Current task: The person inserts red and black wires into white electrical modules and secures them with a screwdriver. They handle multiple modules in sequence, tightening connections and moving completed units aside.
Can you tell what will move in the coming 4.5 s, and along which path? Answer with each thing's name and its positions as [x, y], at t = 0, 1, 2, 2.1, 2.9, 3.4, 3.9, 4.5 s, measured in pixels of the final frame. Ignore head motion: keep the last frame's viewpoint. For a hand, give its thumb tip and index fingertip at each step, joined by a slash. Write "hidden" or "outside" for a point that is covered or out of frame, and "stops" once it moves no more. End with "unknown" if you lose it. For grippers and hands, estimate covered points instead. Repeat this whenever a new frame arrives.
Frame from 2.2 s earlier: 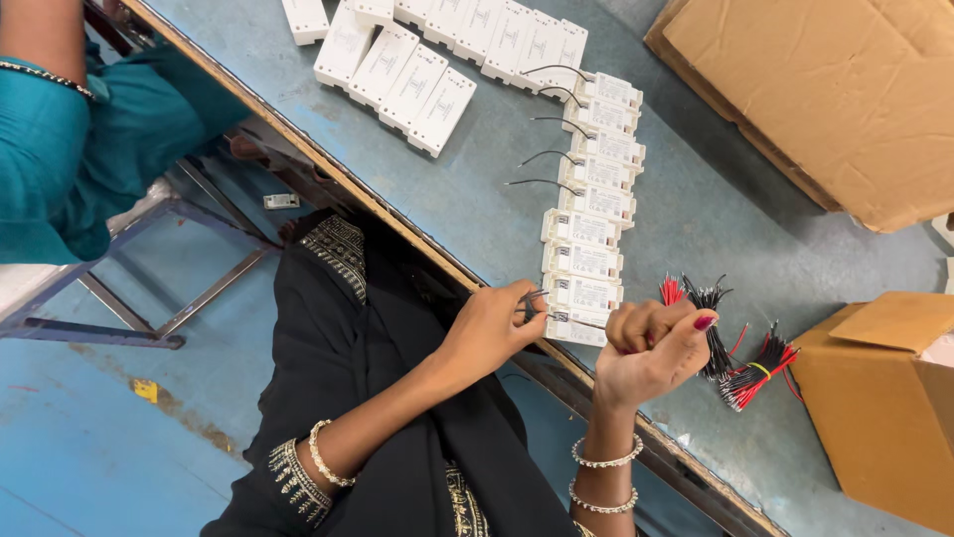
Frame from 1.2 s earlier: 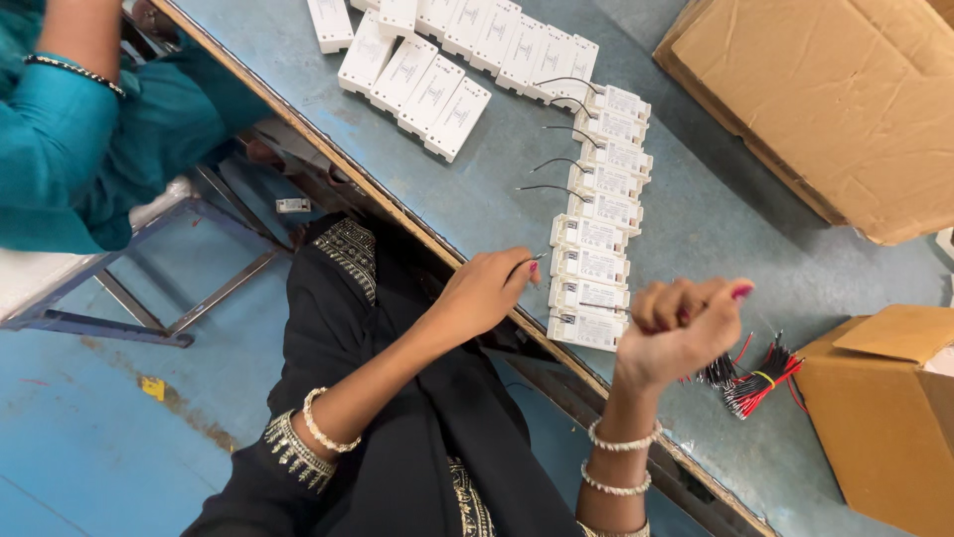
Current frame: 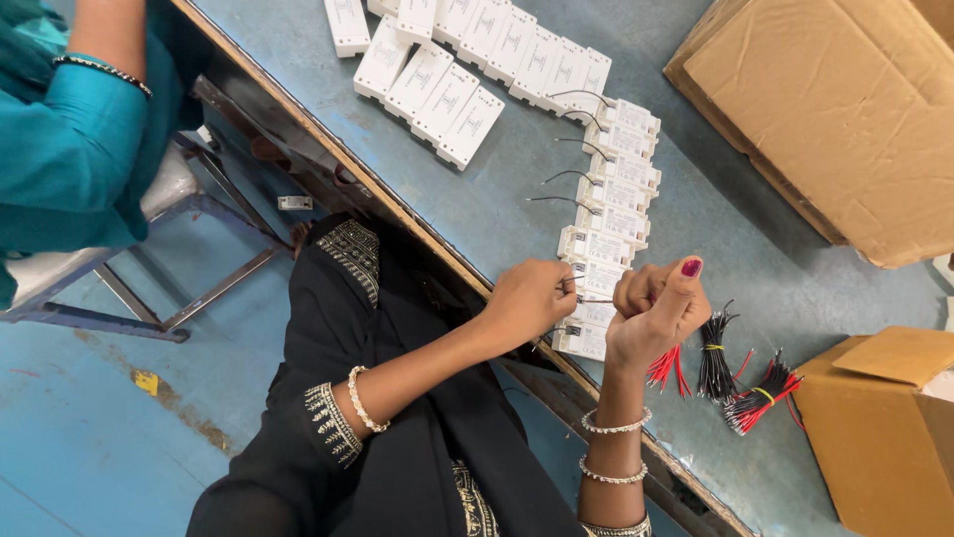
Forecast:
yellow-handled screwdriver: [628, 301] [623, 266] [622, 264] [621, 262] [736, 346] [691, 355] [655, 290] [629, 220]
small bunch of loose black wires: [568, 283] [557, 252] [557, 261] [559, 261] hidden hidden hidden hidden
short black wire: hidden hidden hidden hidden hidden [642, 329] [586, 165] [548, 223]
left hand: [570, 296]/[564, 294] [560, 256]/[552, 248] [566, 267]/[559, 262] [566, 266]/[561, 261] [558, 232]/[553, 223] [639, 304]/[639, 265] [577, 182]/[594, 178] [552, 228]/[548, 224]
right hand: [696, 270]/[663, 305] [687, 221]/[656, 263] [678, 214]/[649, 255] [676, 213]/[648, 253] [710, 332]/[722, 338] [658, 330]/[647, 321] [651, 248]/[632, 259] [683, 162]/[653, 187]

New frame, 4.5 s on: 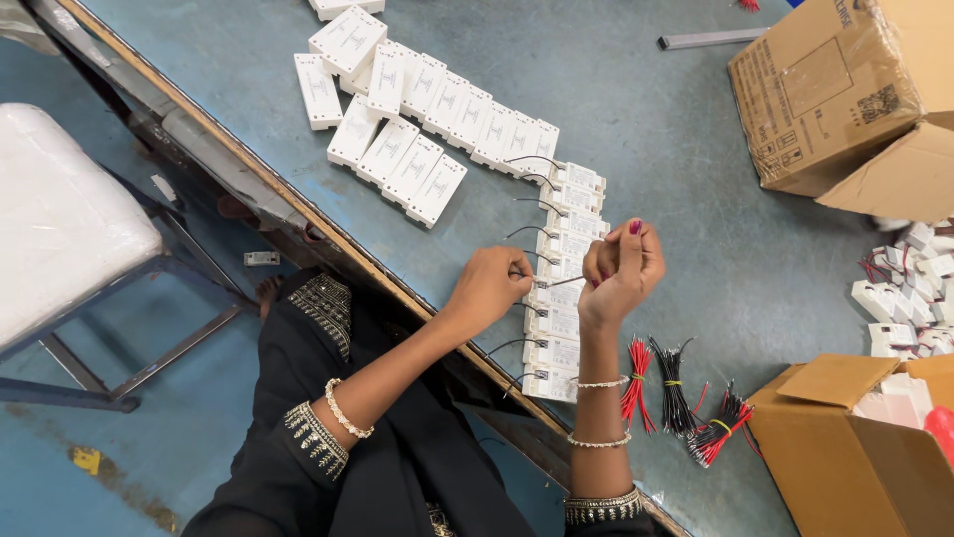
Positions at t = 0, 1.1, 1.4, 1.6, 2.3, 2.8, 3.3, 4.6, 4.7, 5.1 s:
yellow-handled screwdriver: [596, 274] [656, 297] [661, 385] [654, 384] [669, 403] [654, 391] [643, 387] [631, 384] [632, 382] [641, 382]
banded bundle of red wires: [637, 380] [637, 380] [637, 380] [644, 381] [672, 377] [656, 376] [645, 374] [657, 358] stops
small bunch of loose red wires: hidden hidden hidden hidden hidden hidden hidden [654, 295] [652, 288] [646, 276]
short black wire: [523, 277] [519, 313] [518, 323] stops
left hand: [527, 282]/[524, 277] [563, 296]/[549, 270] outside outside [663, 338]/[656, 329] [652, 338]/[649, 339] [650, 335]/[640, 340] [654, 285]/[667, 295] [653, 276]/[666, 288] [642, 248]/[655, 255]
right hand: [638, 224]/[615, 245] [699, 253]/[673, 275] [635, 374]/[652, 388] [638, 376]/[650, 381] [671, 355]/[663, 351] [651, 348]/[636, 345] [656, 350]/[637, 340] [667, 333]/[658, 338] [667, 336]/[656, 335] [660, 329]/[648, 332]

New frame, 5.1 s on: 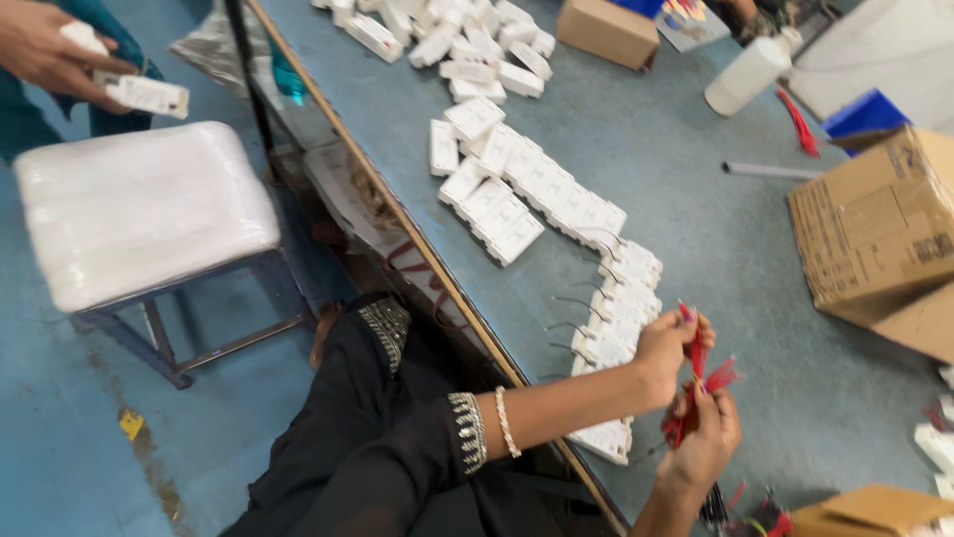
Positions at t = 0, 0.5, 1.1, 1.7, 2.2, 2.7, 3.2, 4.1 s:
yellow-handled screwdriver: [678, 433] [708, 444] [749, 461] [663, 441] [645, 433] [635, 425] [638, 430] [633, 408]
banded bundle of red wires: [699, 398] [726, 433] [669, 392] stops
small bunch of loose red wires: [693, 340] [624, 255] [579, 386] [571, 398] [577, 397] [580, 402] [571, 394] [578, 374]
left hand: [692, 314]/[704, 322] [628, 220]/[634, 233] [583, 399]/[574, 392] [575, 413]/[565, 407] [580, 414]/[565, 404] [580, 414]/[567, 410] [581, 401]/[573, 400] [575, 388]/[577, 377]
right hand: [703, 384]/[690, 386] [715, 434]/[705, 434] [746, 456]/[781, 427] [741, 436]/[707, 471] [717, 424]/[684, 462] [699, 415]/[670, 454] [709, 418]/[679, 448] [698, 388]/[672, 430]

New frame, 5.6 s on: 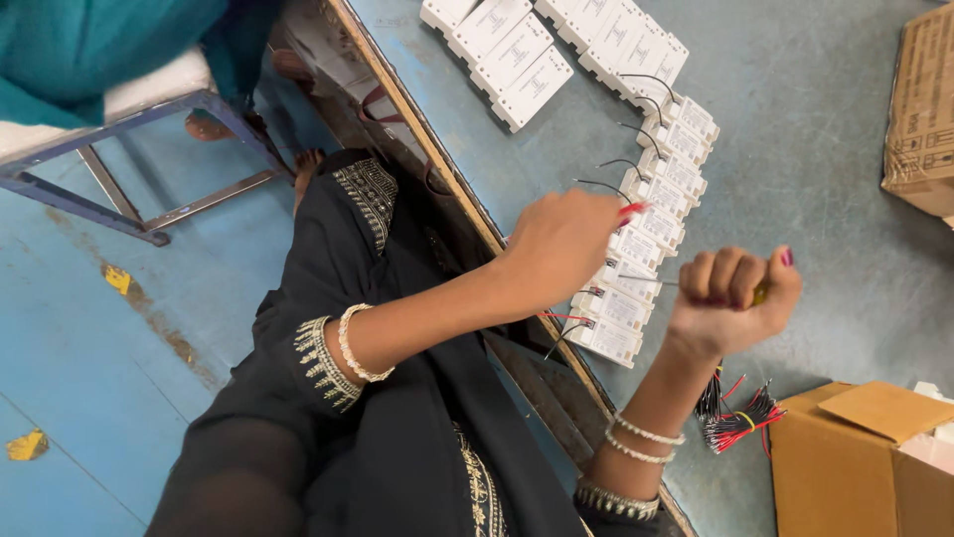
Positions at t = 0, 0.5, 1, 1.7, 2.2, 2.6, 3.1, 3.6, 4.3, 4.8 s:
yellow-handled screwdriver: [693, 286] [676, 256] [670, 258] [662, 256] [660, 251] [660, 252] [687, 244] [684, 245] [674, 242] [676, 243]
small bunch of loose red wires: [628, 212] [606, 233] [591, 230] [608, 239] [614, 241] [608, 240] [601, 228] [652, 191] [596, 193] [596, 190]
left hand: [601, 228]/[596, 231] [605, 243]/[600, 232] [598, 248]/[587, 241] [601, 256]/[594, 247] [601, 253]/[596, 245] [604, 255]/[599, 246] [602, 235]/[598, 232] [635, 202]/[628, 198] [601, 217]/[595, 212] [596, 227]/[586, 218]
right hand: [788, 257]/[746, 307] [750, 214]/[727, 268] [734, 218]/[715, 269] [719, 214]/[710, 260] [717, 201]/[707, 255] [719, 200]/[707, 254] [775, 217]/[734, 263] [756, 230]/[717, 269] [756, 222]/[721, 262] [753, 223]/[720, 262]

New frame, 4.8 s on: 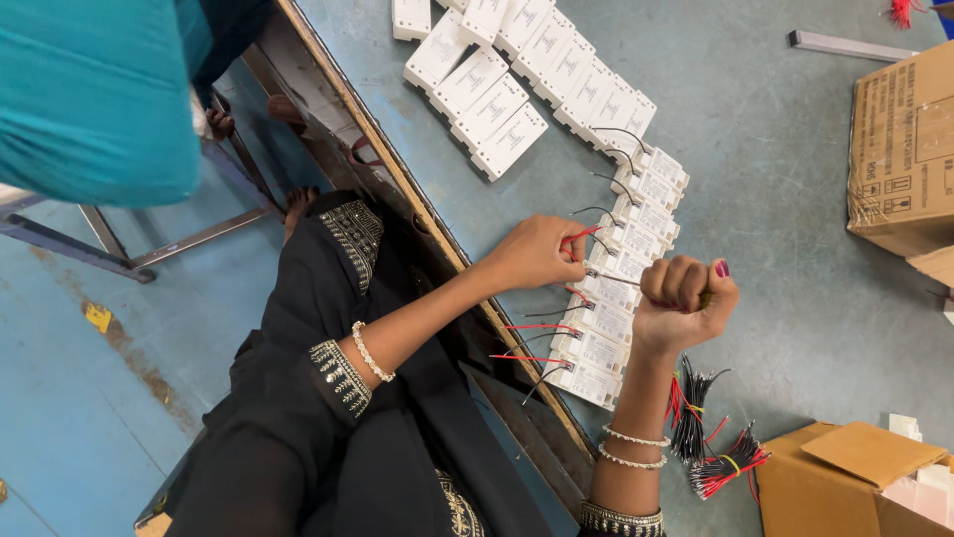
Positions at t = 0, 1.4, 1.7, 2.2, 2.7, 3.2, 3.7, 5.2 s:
yellow-handled screwdriver: [653, 288] [680, 261] [673, 263] [673, 261] [670, 258] [673, 258] [689, 233] [685, 225]
small bunch of loose red wires: [577, 237] [630, 215] [615, 219] [597, 233] [602, 236] [599, 244] hidden hidden
left hand: [578, 272]/[568, 263] [620, 216]/[628, 213] [601, 223]/[606, 214] [599, 248]/[593, 239] [605, 251]/[595, 238] [605, 229]/[600, 235] [627, 204]/[621, 204] [617, 219]/[614, 216]
right hand: [723, 271]/[695, 307] [753, 237]/[722, 277] [735, 236]/[712, 278] [731, 233]/[714, 276] [729, 230]/[714, 272] [738, 231]/[712, 271] [758, 199]/[726, 243] [738, 193]/[714, 237]

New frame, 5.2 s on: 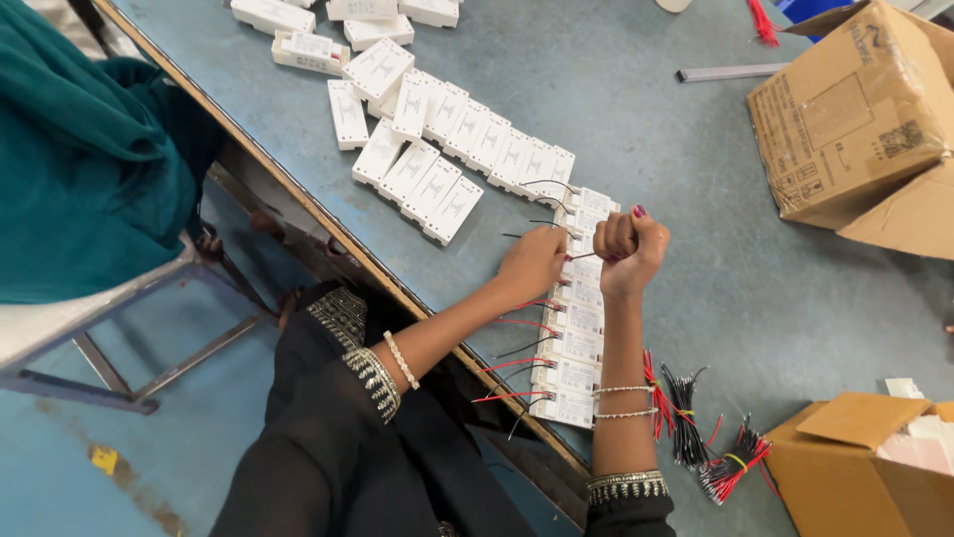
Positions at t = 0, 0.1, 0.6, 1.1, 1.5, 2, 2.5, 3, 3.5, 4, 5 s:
yellow-handled screwdriver: [608, 251] [614, 249] [619, 242] [618, 220] hidden hidden hidden [752, 478] [771, 436] [799, 503] outside
row of three white modules: [587, 224] [587, 224] [586, 233] [599, 220] [616, 202] [620, 441] [615, 401] stops
row of six white modules: [574, 334] [574, 334] [574, 334] [574, 334] [584, 329] [605, 288] [603, 276] stops
stray red wires: hidden hidden hidden hidden hidden hidden hidden hidden [825, 505] [784, 480] outside
left hand: [561, 256]/[558, 254] [559, 255]/[556, 253] [539, 236]/[534, 237] [532, 233]/[529, 234] [569, 439]/[593, 357] [584, 360]/[607, 315] [577, 352]/[589, 320] [644, 387]/[656, 376] [687, 416]/[706, 393] [627, 384]/[636, 387] [402, 478]/[414, 468]
right hand: [641, 215]/[636, 255] [651, 208]/[647, 249] [588, 270]/[591, 207] [593, 257]/[603, 181] [599, 233]/[642, 170] [621, 510]/[644, 390] [691, 400]/[713, 396] [716, 423]/[721, 430] [750, 412]/[756, 417] [791, 493]/[806, 484] outside

